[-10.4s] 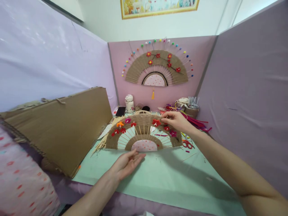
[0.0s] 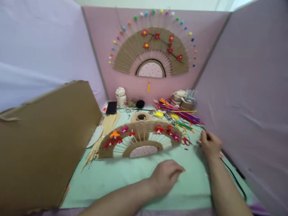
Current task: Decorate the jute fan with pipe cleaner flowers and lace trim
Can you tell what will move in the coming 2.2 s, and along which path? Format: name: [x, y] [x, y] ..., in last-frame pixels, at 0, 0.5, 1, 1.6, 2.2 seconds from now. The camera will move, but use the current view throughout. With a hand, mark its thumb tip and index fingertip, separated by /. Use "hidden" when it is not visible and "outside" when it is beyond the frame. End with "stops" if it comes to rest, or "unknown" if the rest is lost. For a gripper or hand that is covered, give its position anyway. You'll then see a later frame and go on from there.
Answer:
left hand: [179, 172]/[183, 170] [179, 161]/[176, 155] [176, 165]/[176, 154] [183, 173]/[182, 161] [182, 173]/[185, 169]
right hand: [202, 131]/[201, 136] [184, 164]/[181, 161] [179, 167]/[177, 169] [196, 168]/[198, 177] outside/[270, 194]

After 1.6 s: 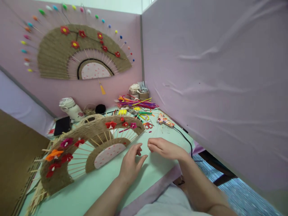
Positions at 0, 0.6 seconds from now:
left hand: [145, 156]/[142, 146] [144, 156]/[146, 152]
right hand: [149, 146]/[153, 152] [190, 141]/[182, 137]

